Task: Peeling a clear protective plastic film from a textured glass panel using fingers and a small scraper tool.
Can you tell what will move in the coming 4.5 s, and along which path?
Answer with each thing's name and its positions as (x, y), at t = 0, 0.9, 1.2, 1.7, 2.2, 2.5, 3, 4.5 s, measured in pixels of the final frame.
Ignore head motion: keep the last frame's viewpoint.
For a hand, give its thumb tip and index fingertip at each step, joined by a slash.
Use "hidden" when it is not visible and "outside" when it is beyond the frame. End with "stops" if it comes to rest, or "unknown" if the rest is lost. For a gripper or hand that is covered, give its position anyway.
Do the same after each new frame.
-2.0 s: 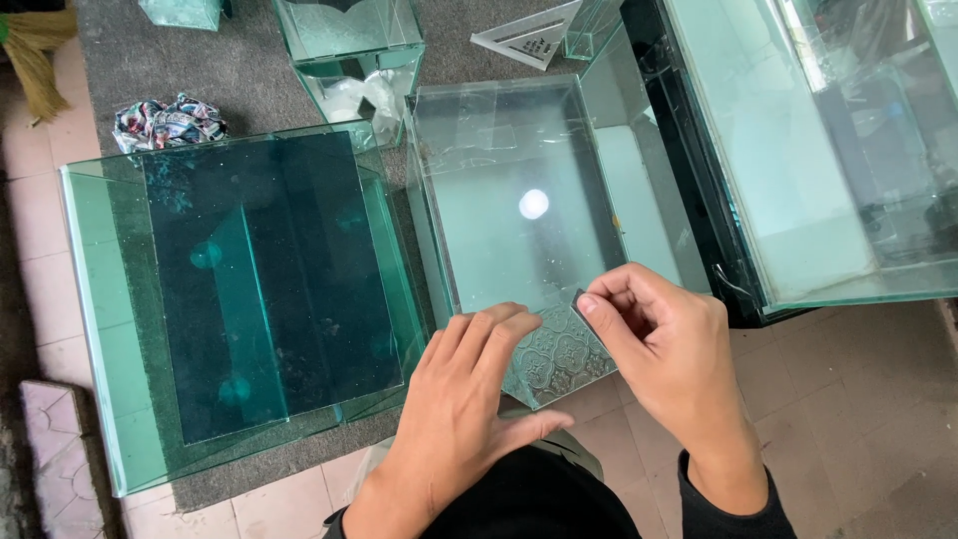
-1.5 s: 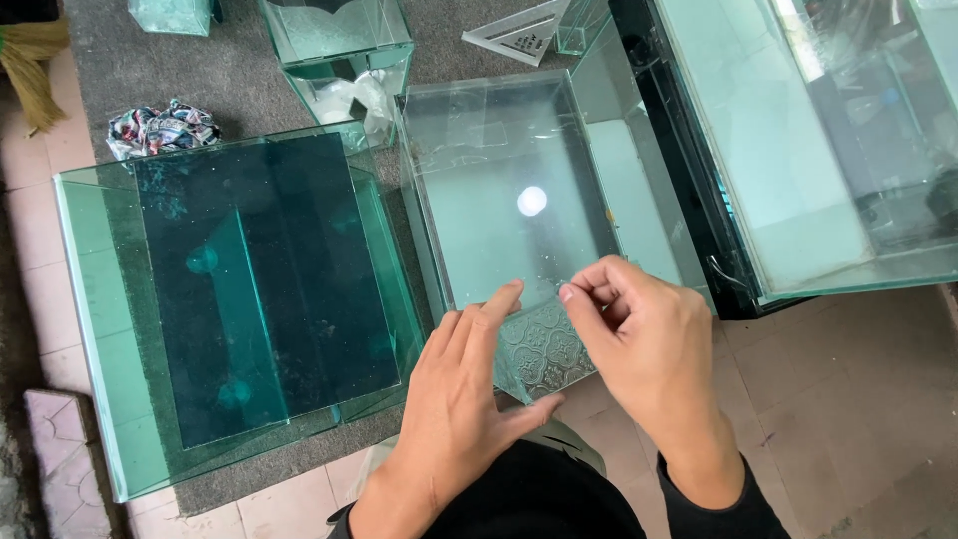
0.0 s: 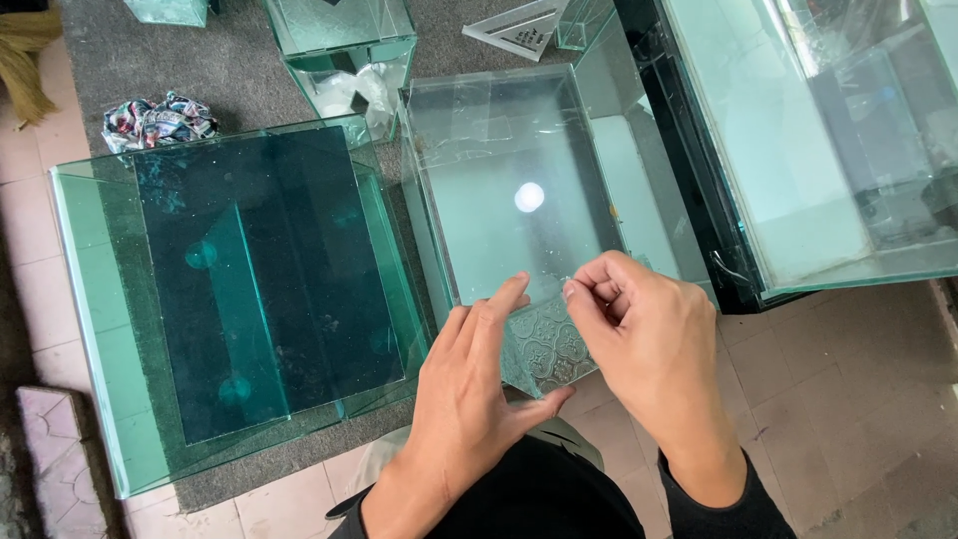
textured glass panel: (572, 332) (582, 325) (579, 328) (599, 326) (593, 329) (586, 324) (578, 327) (573, 328)
small dark flat scraper: (576, 304) (604, 304) (615, 303) (630, 303) (621, 302) (583, 315) hidden hidden
left hand: (568, 393)/(524, 280) (554, 384)/(517, 280) (579, 403)/(528, 278) (547, 319)/(552, 311) (547, 331)/(534, 321) (579, 423)/(514, 299) (549, 399)/(517, 313) (552, 399)/(514, 311)
right hand: (573, 290)/(577, 305) (536, 309)/(545, 331) (615, 266)/(610, 293) (638, 264)/(627, 286) (631, 265)/(623, 284) (589, 288)/(589, 308) (545, 310)/(554, 327) (535, 318)/(545, 342)

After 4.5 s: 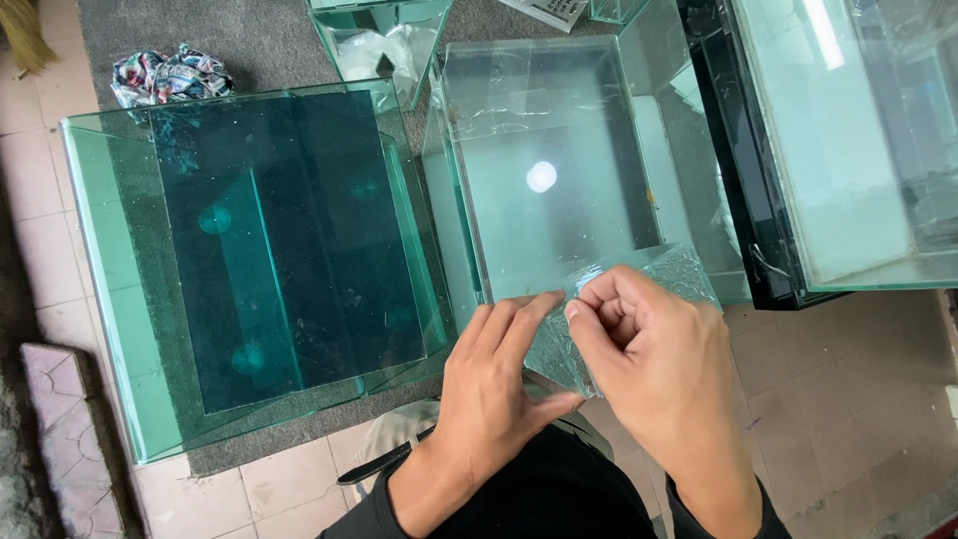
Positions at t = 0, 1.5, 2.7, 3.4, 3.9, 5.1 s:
textured glass panel: (617, 319) (616, 320) (616, 319) (645, 315) (641, 314) (634, 318)
small dark flat scraper: hidden hidden (619, 329) (683, 311) (660, 312) (614, 307)
left hand: (588, 390)/(556, 298) (587, 392)/(558, 297) (594, 399)/(560, 294) (617, 399)/(588, 304) (610, 390)/(597, 309) (616, 401)/(573, 302)
right hand: (581, 308)/(591, 334) (582, 309)/(595, 333) (613, 287)/(615, 310) (686, 263)/(675, 282) (654, 280)/(655, 300) (614, 289)/(622, 308)

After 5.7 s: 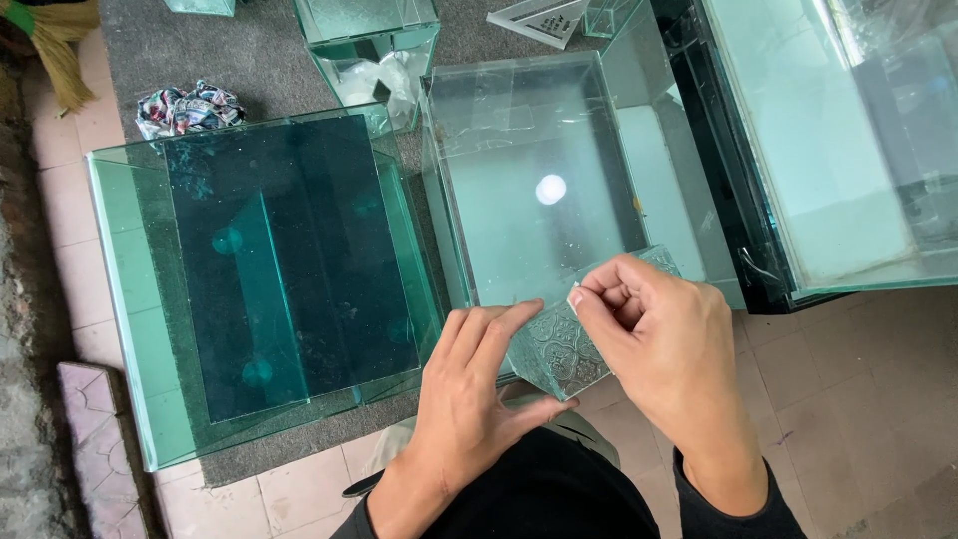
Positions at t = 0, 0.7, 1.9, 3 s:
textured glass panel: (596, 322) (604, 320) (615, 317) (608, 315)
small dark flat scraper: (582, 307) (645, 313) (648, 300) hidden
left hand: (578, 402)/(539, 309) (565, 388)/(557, 314) (588, 371)/(579, 292) (593, 351)/(576, 296)
right hand: (579, 295)/(588, 315) (640, 272)/(637, 297) (643, 267)/(644, 290) (603, 282)/(611, 298)

